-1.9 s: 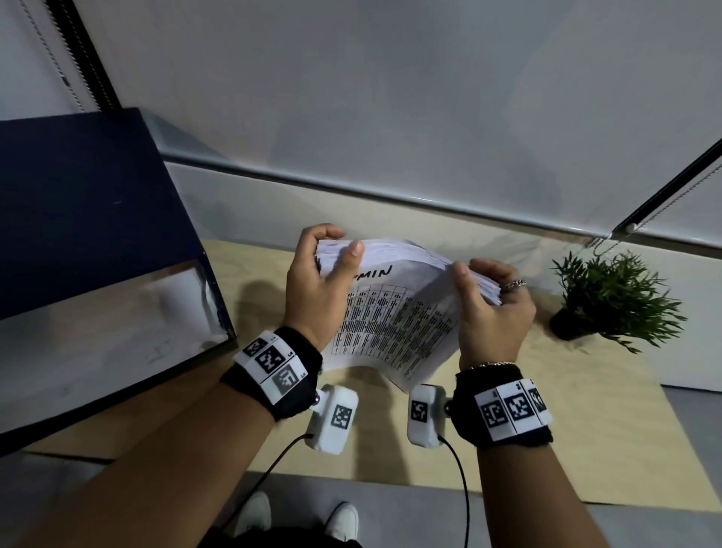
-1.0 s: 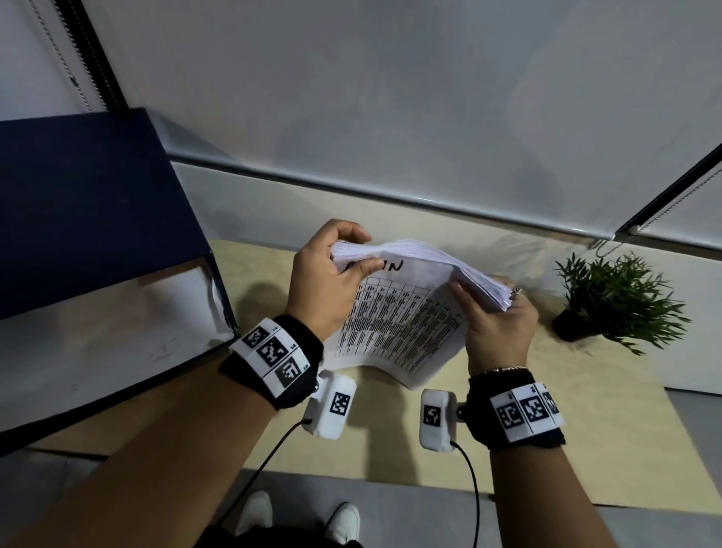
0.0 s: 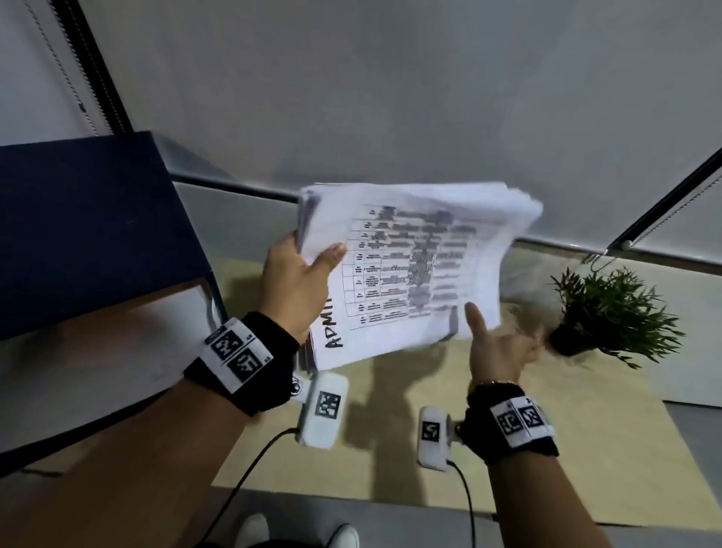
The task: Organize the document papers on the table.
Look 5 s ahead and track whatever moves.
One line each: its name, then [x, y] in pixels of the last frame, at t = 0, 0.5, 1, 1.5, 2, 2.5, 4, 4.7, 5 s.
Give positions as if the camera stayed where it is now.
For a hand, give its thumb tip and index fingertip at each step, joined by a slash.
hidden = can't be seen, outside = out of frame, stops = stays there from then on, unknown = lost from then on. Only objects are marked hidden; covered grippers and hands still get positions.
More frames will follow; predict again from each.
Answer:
stack of printed papers marked ADMIN: [412, 269] [438, 270] [401, 282] [392, 315] [393, 320] [389, 327] [380, 328] [388, 296] [398, 310]
left hand: [343, 244]/[341, 235] [339, 281]/[331, 260] [348, 258]/[336, 243] [326, 268]/[323, 258] [358, 283]/[346, 271] [349, 297]/[320, 278] [381, 283]/[369, 249] [321, 266]/[243, 257] [315, 280]/[298, 275]
right hand: [463, 299]/[524, 324] [497, 293]/[502, 282] [453, 292]/[459, 286] [431, 316]/[445, 300] [435, 309]/[452, 293] [435, 313]/[464, 296] [404, 290]/[414, 256] [467, 280]/[473, 265] [478, 308]/[478, 302]

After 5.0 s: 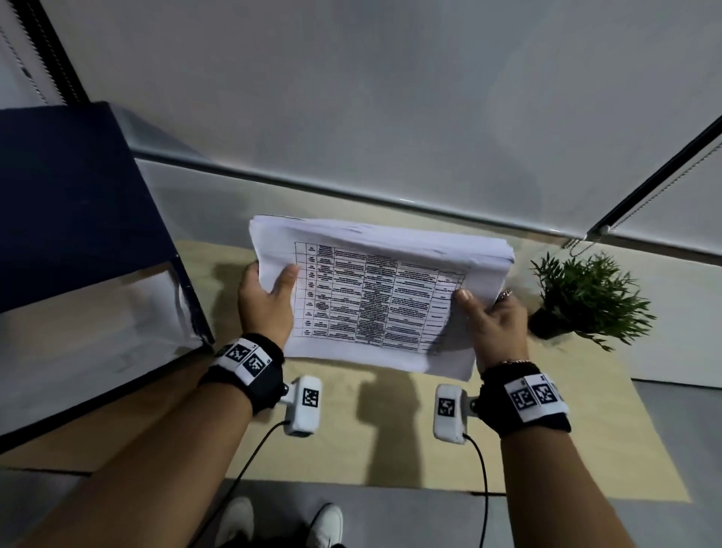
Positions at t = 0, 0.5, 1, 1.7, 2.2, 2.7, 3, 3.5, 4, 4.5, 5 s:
stack of printed papers marked ADMIN: [378, 296] [367, 329] [370, 325] [379, 330] [381, 340] [380, 341] [378, 343] [379, 344] [383, 336] [377, 328] [376, 333]
left hand: [292, 265]/[275, 260] [300, 322]/[289, 308] [295, 291]/[292, 283] [332, 291]/[320, 271] [340, 310]/[348, 288] [332, 314]/[383, 290] [340, 324]/[385, 306] [336, 318]/[393, 295] [320, 300]/[306, 272] [305, 319]/[291, 299] [319, 331]/[302, 310]
right hand: [458, 293]/[459, 287] [432, 352]/[442, 343] [455, 329]/[463, 328] [440, 336]/[450, 324] [452, 345]/[454, 327] [452, 347]/[447, 329] [457, 347]/[452, 337] [449, 344]/[441, 324] [450, 337]/[465, 332] [435, 356]/[453, 343] [435, 368]/[457, 352]

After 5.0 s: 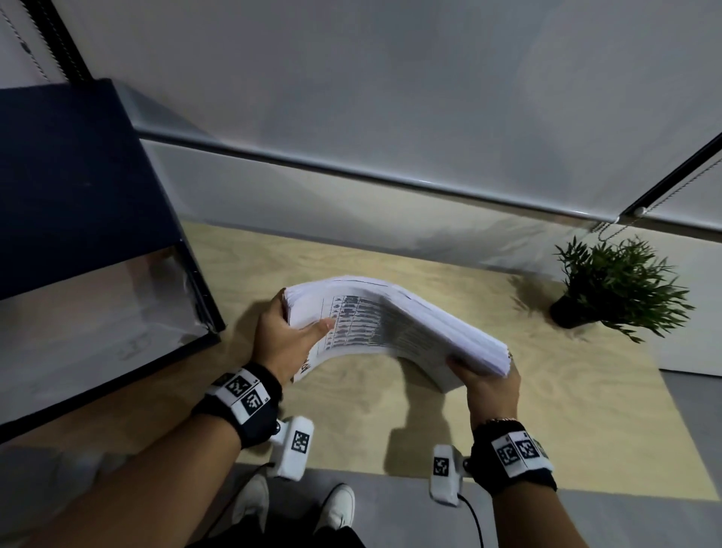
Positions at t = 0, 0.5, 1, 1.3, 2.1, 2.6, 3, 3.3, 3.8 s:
stack of printed papers marked ADMIN: [389, 322] [394, 320] [397, 318] [410, 311] [368, 288] [368, 376] [367, 377] [357, 374] [377, 321]
left hand: [330, 319]/[312, 297] [326, 308]/[320, 296] [320, 314]/[316, 305] [360, 299]/[301, 232] [326, 273]/[320, 266] [303, 342]/[295, 359] [296, 331]/[285, 356] [293, 340]/[285, 340] [303, 306]/[280, 287]
right hand: [450, 359]/[474, 342] [447, 348]/[460, 344] [457, 353]/[462, 350] [481, 307]/[491, 306] [428, 344]/[425, 342] [430, 371]/[452, 364] [438, 375]/[444, 351] [425, 376]/[436, 376] [449, 342]/[470, 329]

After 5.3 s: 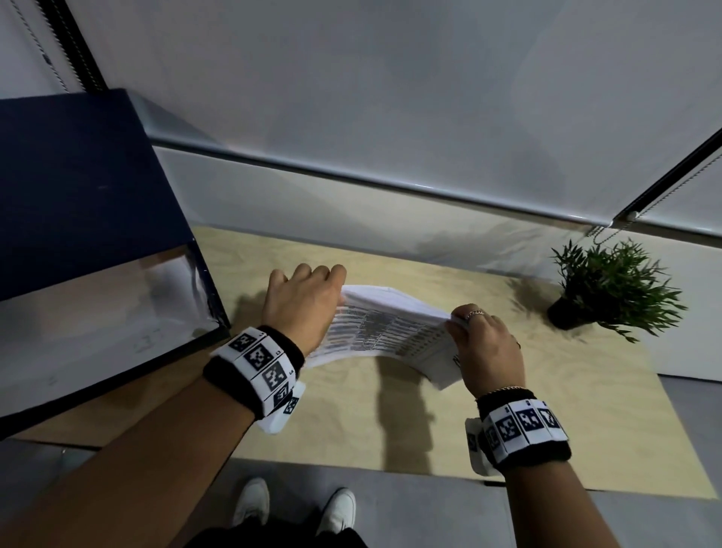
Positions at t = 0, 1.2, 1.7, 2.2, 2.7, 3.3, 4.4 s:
stack of printed papers marked ADMIN: [384, 328] [378, 309] [384, 301] [384, 302] [383, 295] [347, 375] [377, 290]
left hand: [339, 293]/[336, 277] [332, 308]/[319, 291] [316, 229]/[319, 224] [335, 259]/[323, 243] [327, 269]/[317, 266] [306, 337]/[290, 337] [315, 312]/[309, 303]
right hand: [450, 323]/[455, 318] [406, 327]/[421, 312] [463, 268]/[467, 258] [417, 303]/[433, 286] [411, 306]/[419, 302] [393, 387]/[389, 386] [403, 348]/[412, 347]

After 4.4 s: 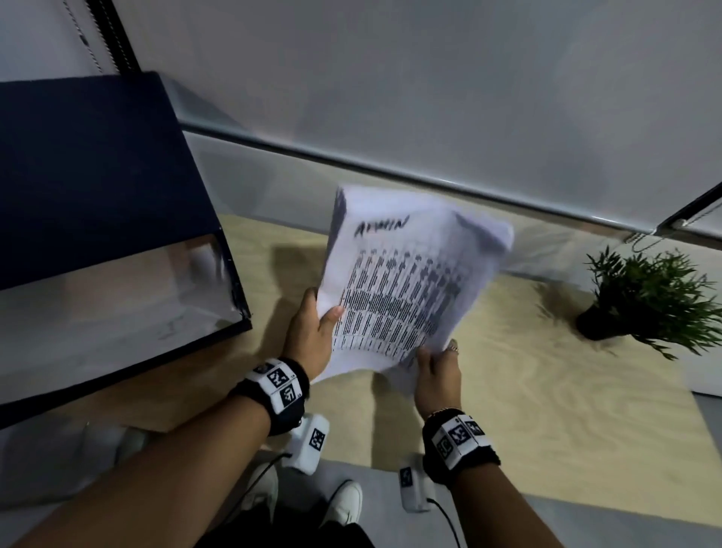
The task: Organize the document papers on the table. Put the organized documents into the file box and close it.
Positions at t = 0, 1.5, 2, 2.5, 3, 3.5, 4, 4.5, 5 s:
stack of printed papers marked ADMIN: [400, 288] [394, 294] [410, 301] [408, 300] [404, 297] [308, 362] [143, 426] [111, 401] [93, 331]
left hand: [337, 307]/[331, 297] [328, 328]/[320, 308] [351, 326]/[341, 305] [360, 299]/[346, 280] [344, 283]/[333, 268] [202, 334]/[207, 309] outside/[34, 435] outside outside
right hand: [424, 349]/[433, 348] [415, 340]/[422, 335] [418, 333]/[430, 323] [417, 335]/[428, 327] [422, 322]/[441, 303] [393, 332]/[375, 328] [249, 393]/[227, 395] [255, 343]/[243, 374] [217, 286]/[199, 294]

